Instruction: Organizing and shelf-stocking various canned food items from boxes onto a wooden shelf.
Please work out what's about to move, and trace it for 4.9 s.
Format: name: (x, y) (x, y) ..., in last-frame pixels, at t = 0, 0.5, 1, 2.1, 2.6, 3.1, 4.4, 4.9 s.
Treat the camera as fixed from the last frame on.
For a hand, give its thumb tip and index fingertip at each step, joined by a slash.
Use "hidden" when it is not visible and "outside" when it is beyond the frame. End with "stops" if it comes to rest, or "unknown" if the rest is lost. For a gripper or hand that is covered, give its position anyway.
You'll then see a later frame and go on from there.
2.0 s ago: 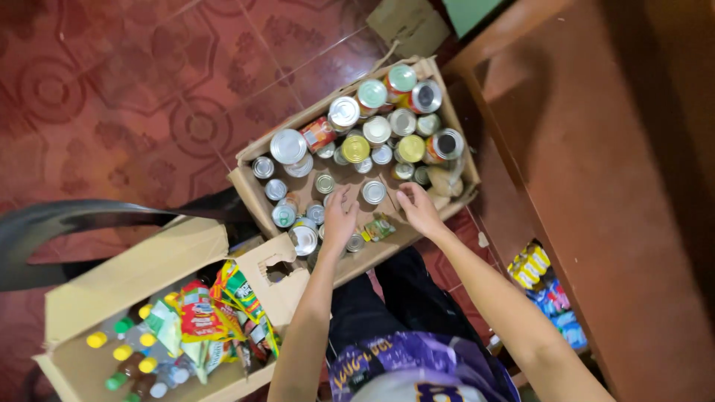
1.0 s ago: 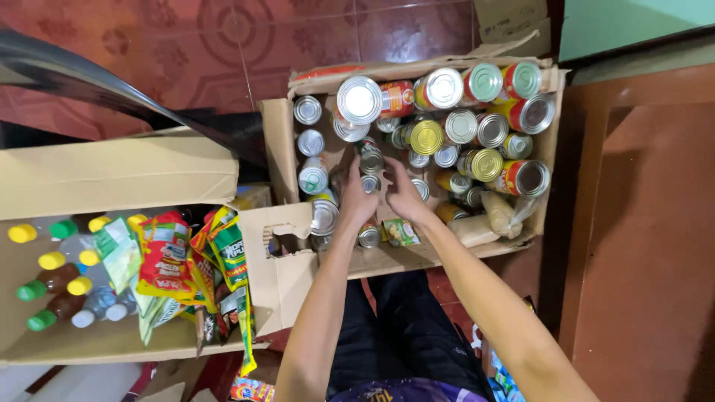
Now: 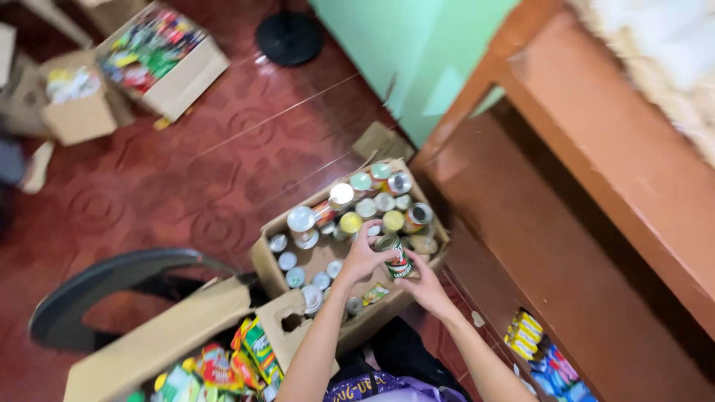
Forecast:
green Lucky 7 sardines can: (393, 256) (501, 285) outside outside outside outside outside outside
left hand: (397, 254)/(380, 223) (530, 276)/(534, 271) outside outside unknown
right hand: (396, 282)/(401, 250) (502, 315)/(516, 290) outside outside unknown

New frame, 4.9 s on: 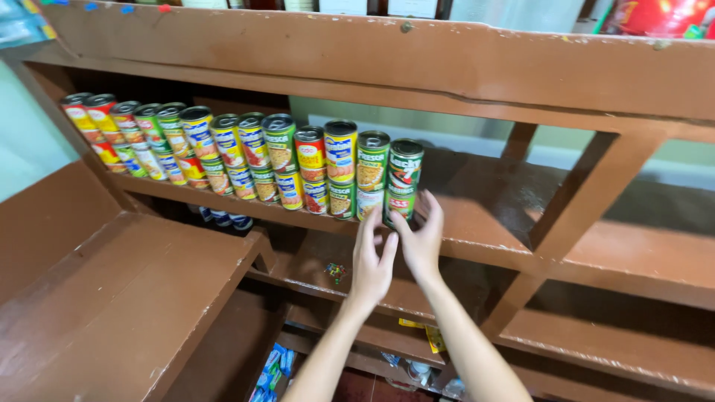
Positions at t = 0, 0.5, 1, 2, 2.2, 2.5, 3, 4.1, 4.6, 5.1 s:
left hand: (396, 238)/(377, 208) (293, 303)/(306, 292) outside outside outside outside outside outside outside outside
right hand: (395, 215)/(426, 192) (319, 298)/(324, 286) outside outside outside outside outside outside outside outside

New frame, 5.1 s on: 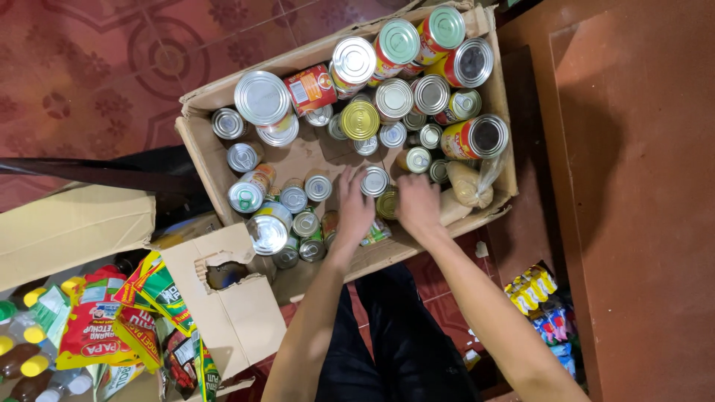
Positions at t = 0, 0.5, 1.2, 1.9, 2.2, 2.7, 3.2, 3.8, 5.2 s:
short yellow Argentina corned beef can: (414, 160) (402, 168) (396, 204) (560, 278) (630, 389) outside outside outside outside
left hand: (370, 196)/(364, 170) (384, 202)/(379, 162) (398, 221)/(375, 187) (675, 364)/(652, 302) outside outside outside outside outside
right hand: (402, 199)/(401, 185) (400, 185)/(416, 154) (403, 259)/(413, 219) outside outside outside outside outside outside

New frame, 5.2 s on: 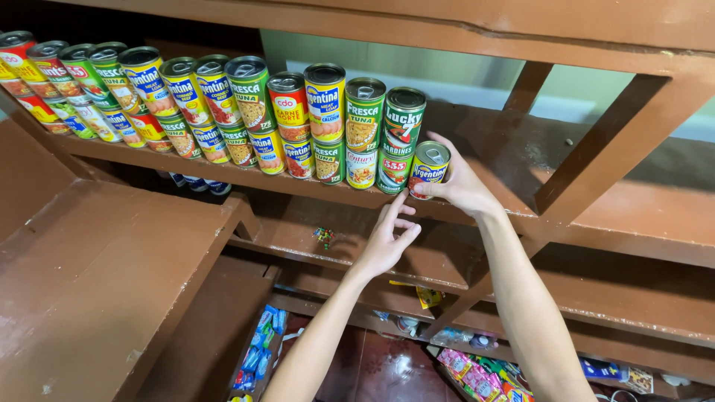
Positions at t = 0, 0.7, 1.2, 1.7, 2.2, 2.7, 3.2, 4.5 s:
left hand: (418, 229)/(406, 189) (338, 265)/(340, 246) (261, 375)/(268, 371) outside outside outside outside outside
right hand: (414, 192)/(427, 135) (359, 267)/(364, 264) (270, 369)/(270, 365) outside outside outside outside outside

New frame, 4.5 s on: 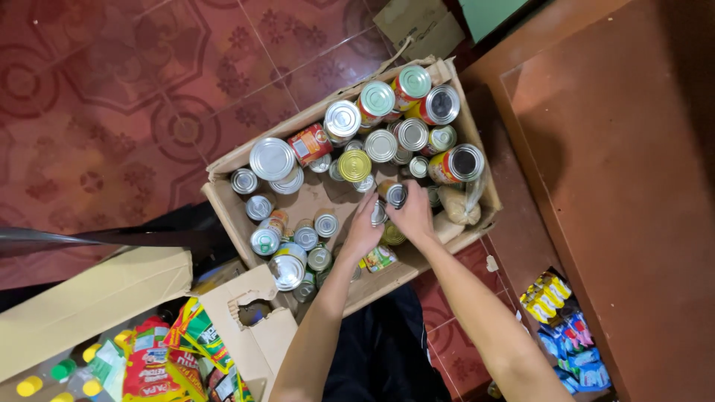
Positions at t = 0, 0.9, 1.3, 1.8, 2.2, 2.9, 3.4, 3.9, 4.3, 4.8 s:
tall yellow Argentina meat loaf can: (392, 193) (507, 373) outside outside outside outside hidden hidden hidden hidden
left hand: (379, 223)/(375, 192) (473, 333)/(468, 295) outside outside outside outside outside outside outside outside
right hand: (390, 205)/(402, 187) (485, 399)/(528, 360) outside outside outside outside unknown

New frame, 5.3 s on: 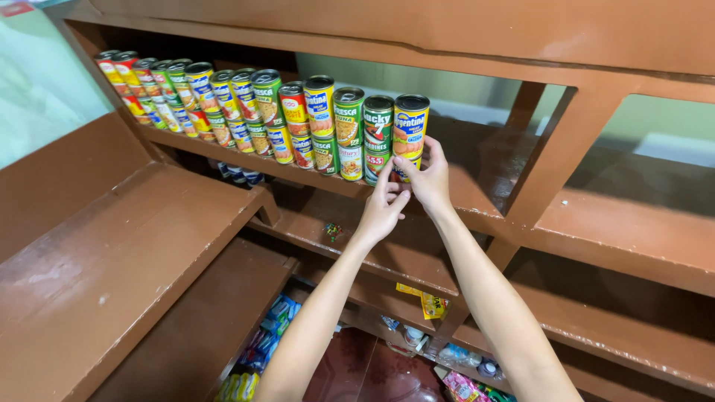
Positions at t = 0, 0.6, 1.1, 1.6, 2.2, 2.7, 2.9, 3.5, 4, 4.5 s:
left hand: (408, 195)/(390, 158) (358, 268)/(358, 257) (315, 326)/(316, 315) outside outside outside outside outside outside outside
right hand: (396, 158)/(413, 137) (376, 228)/(406, 204) (315, 320)/(323, 298) outside outside outside outside outside outside outside

